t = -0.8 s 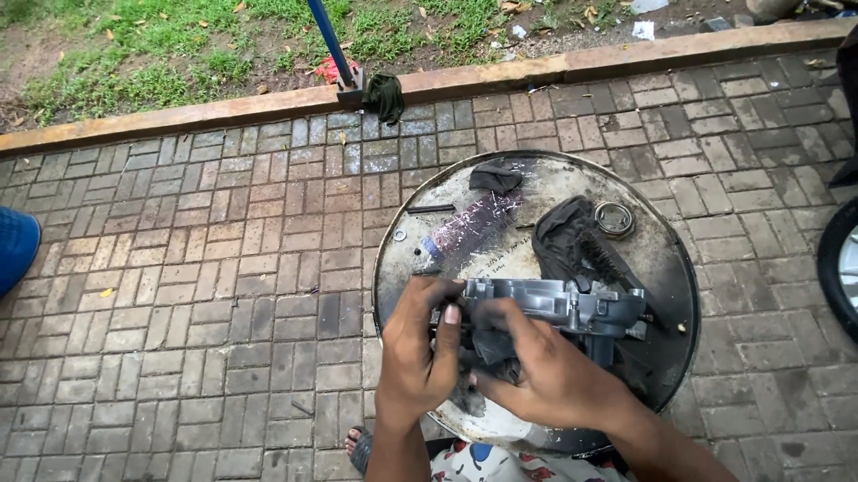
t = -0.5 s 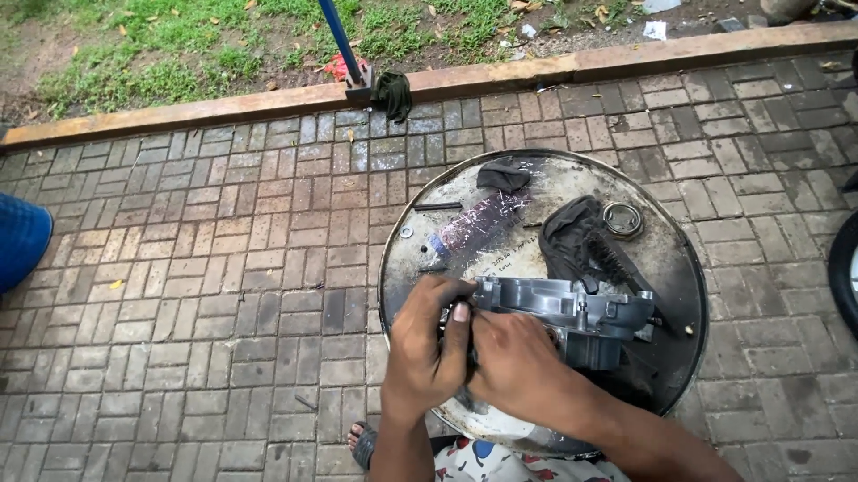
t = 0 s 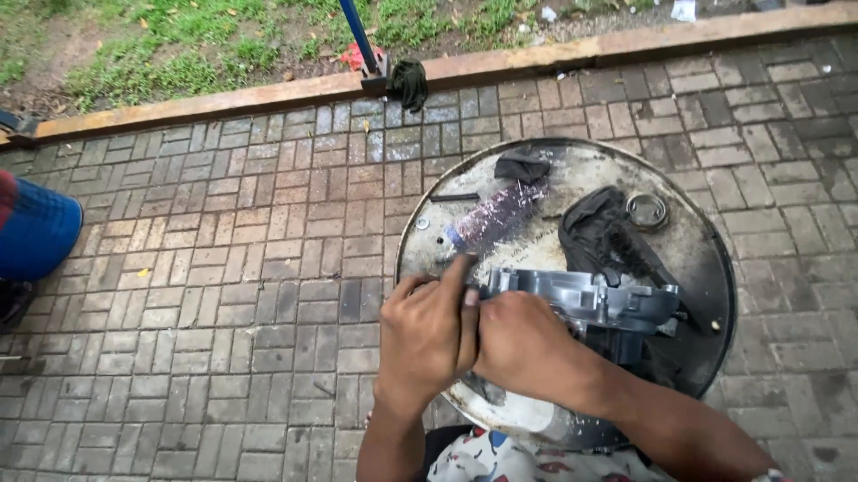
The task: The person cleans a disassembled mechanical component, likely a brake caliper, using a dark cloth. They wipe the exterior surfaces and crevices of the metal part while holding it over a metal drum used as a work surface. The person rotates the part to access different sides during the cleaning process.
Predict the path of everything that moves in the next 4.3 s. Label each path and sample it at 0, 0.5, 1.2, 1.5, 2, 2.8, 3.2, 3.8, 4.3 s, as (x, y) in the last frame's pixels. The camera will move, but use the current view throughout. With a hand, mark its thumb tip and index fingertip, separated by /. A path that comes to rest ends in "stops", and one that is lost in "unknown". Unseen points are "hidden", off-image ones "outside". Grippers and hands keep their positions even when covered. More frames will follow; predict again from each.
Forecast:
gray metal engine casing with long studs: (570, 311) (572, 319) (556, 301) (541, 338) (536, 355) (511, 359) (509, 343) (512, 320) (504, 321)
small dark wiping cloth: (487, 333) (473, 330) (502, 314) (538, 312) (610, 281) (583, 343) (574, 327) (583, 299) (579, 288)
left hand: (470, 292)/(473, 255) (443, 278)/(454, 263) (468, 247)/(480, 230) (436, 268)/(456, 255) (407, 245)/(413, 233) (437, 222)/(428, 208) (466, 258)/(451, 238) (470, 244)/(462, 231) (493, 258)/(485, 248)
right hand: (468, 330)/(482, 347) (474, 340)/(490, 338) (506, 337)/(522, 326) (558, 329)/(543, 319) (587, 290)/(603, 280) (549, 376)/(577, 313) (546, 352)/(558, 306) (568, 310)/(583, 287) (566, 306)/(566, 271)

